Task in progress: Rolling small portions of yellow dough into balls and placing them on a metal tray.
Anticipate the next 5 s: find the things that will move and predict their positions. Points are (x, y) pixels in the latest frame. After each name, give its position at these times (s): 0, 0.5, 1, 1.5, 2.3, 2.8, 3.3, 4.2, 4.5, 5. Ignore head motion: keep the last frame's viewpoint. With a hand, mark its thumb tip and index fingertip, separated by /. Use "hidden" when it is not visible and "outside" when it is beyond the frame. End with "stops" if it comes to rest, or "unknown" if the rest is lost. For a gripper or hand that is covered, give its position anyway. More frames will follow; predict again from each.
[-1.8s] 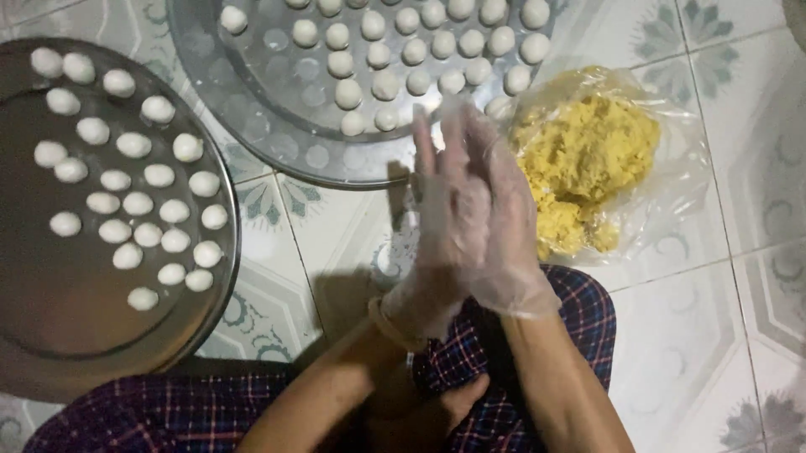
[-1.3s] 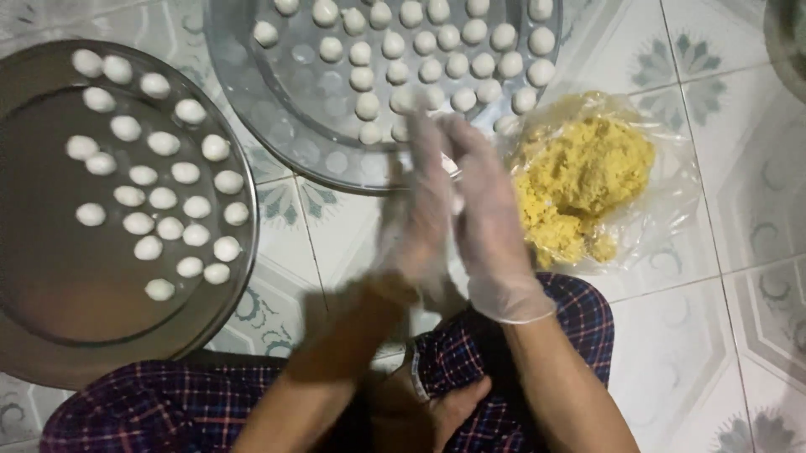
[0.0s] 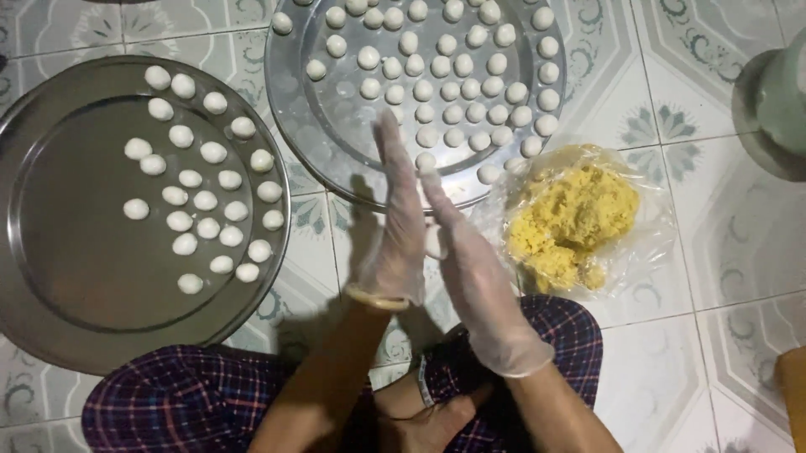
white dough ball: (436, 242) (390, 246) (351, 250) (256, 257) (128, 267) stops
white dough ball: (426, 162) (426, 162) (426, 162) (426, 162) (412, 215) (421, 229) (400, 242) (528, 245) (520, 247) (511, 248)
pinch of yellow filling: hidden hidden hidden hidden hidden hidden hidden (548, 252) (534, 250) (527, 256)
left hand: (375, 206)/(402, 138) (363, 212)/(404, 165) (386, 245)/(377, 203) (163, 268)/(144, 244) (406, 217)/(404, 196) (418, 234)/(421, 213) (414, 239)/(409, 223) (531, 265)/(536, 241) (523, 272)/(521, 231) (524, 252)/(507, 234)
right hand: (463, 203)/(436, 180) (428, 220)/(417, 204) (373, 176)/(387, 120) (491, 193)/(481, 183) (402, 220)/(411, 210) (421, 232)/(425, 225) (545, 228)/(545, 230) (549, 261)/(555, 251) (527, 267)/(532, 248) (520, 267)/(525, 250)

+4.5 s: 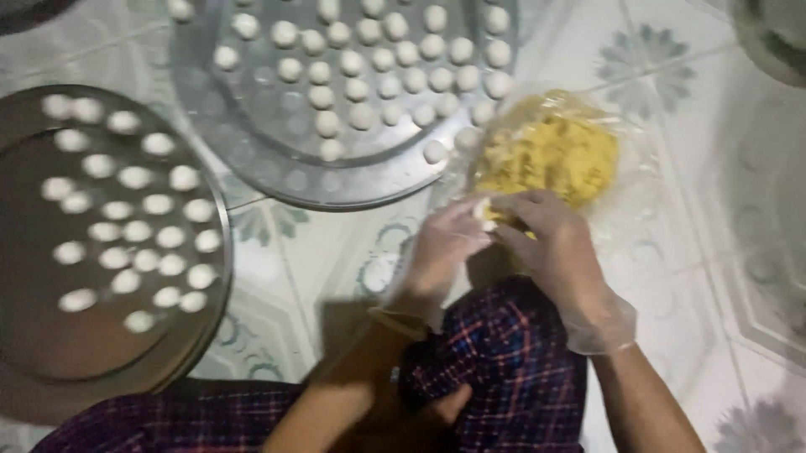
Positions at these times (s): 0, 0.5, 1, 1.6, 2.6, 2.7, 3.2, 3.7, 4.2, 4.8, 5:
white dough ball: (484, 213) (475, 216) (452, 207) (364, 233) (341, 242) (338, 241) (314, 234) (313, 234) (338, 241) (334, 249) (327, 239)
pinch of yellow filling: (496, 214) (488, 222) (454, 214) (373, 238) (350, 244) (347, 245) (320, 235) (320, 236) (344, 246) (341, 255) (335, 245)
left hand: (489, 239)/(483, 195) (486, 218)/(470, 201) (446, 203)/(447, 186) (351, 229)/(369, 208) (335, 229)/(360, 221) (339, 229)/(353, 216) (308, 213)/(321, 230) (336, 224)/(326, 217) (354, 234)/(338, 216) (352, 235)/(345, 221) (338, 237)/(350, 224)
right hand: (492, 233)/(493, 212) (482, 235)/(484, 217) (462, 222)/(469, 196) (361, 237)/(370, 230) (354, 237)/(360, 239) (350, 238)/(356, 232) (338, 241)/(353, 216) (374, 230)/(372, 225) (352, 245)/(356, 239) (338, 251)/(341, 242) (337, 259)/(339, 242)

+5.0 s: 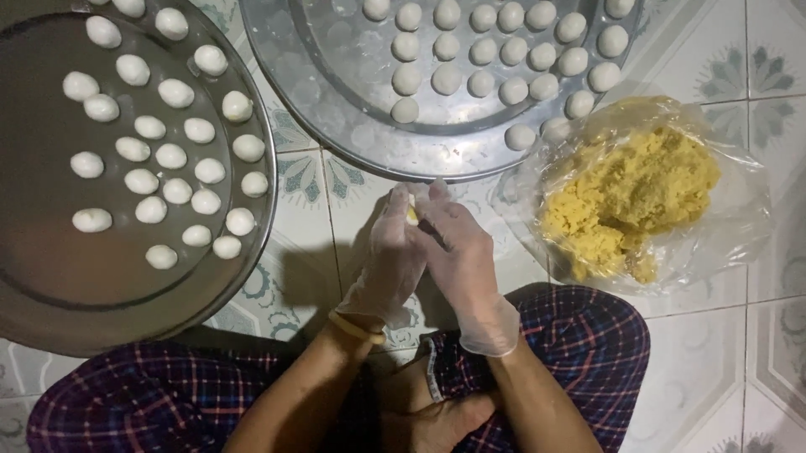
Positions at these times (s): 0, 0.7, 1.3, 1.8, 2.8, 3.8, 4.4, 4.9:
left hand: (421, 208)/(431, 194) (432, 200)/(436, 178) (421, 206)/(429, 172) (427, 207)/(429, 170) (420, 204)/(430, 176) (433, 206)/(432, 192) (432, 208)/(430, 194) (438, 209)/(431, 194)

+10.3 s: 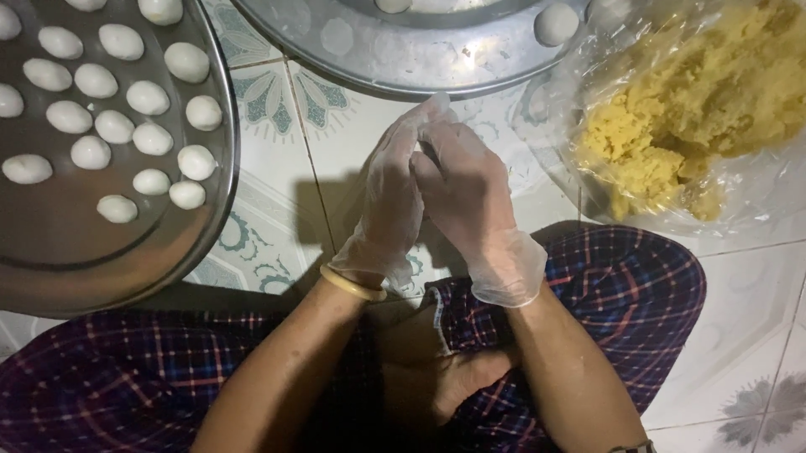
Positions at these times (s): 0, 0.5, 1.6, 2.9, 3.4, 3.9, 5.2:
white dough ball: (418, 147) (418, 146) (418, 145) (402, 113) (404, 125) (397, 125) (403, 128)
left hand: (434, 135)/(439, 99) (428, 131)/(441, 99) (435, 132)/(439, 103) (383, 100)/(415, 51) (394, 101)/(434, 70) (394, 101)/(430, 67) (409, 108)/(432, 74)
right hand: (419, 148)/(420, 139) (423, 151)/(420, 136) (425, 148)/(418, 142) (425, 118)/(424, 96) (399, 139)/(404, 100) (393, 132)/(395, 110) (403, 123)/(403, 123)

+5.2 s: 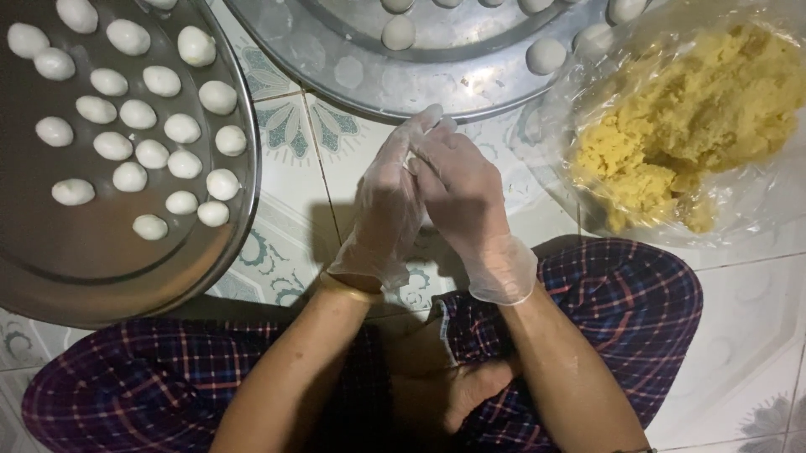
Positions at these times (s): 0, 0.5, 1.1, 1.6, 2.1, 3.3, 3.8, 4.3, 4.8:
white dough ball: (411, 157) (413, 159) (416, 160) (416, 161) (415, 157) (427, 150) (424, 153) stops
right hand: (411, 153)/(411, 153) (416, 151)/(414, 150) (419, 166)/(413, 138) (419, 166)/(417, 150) (426, 167)/(417, 131) (423, 160)/(421, 125) (424, 161)/(417, 128) (424, 160)/(417, 123) (421, 163)/(416, 134)

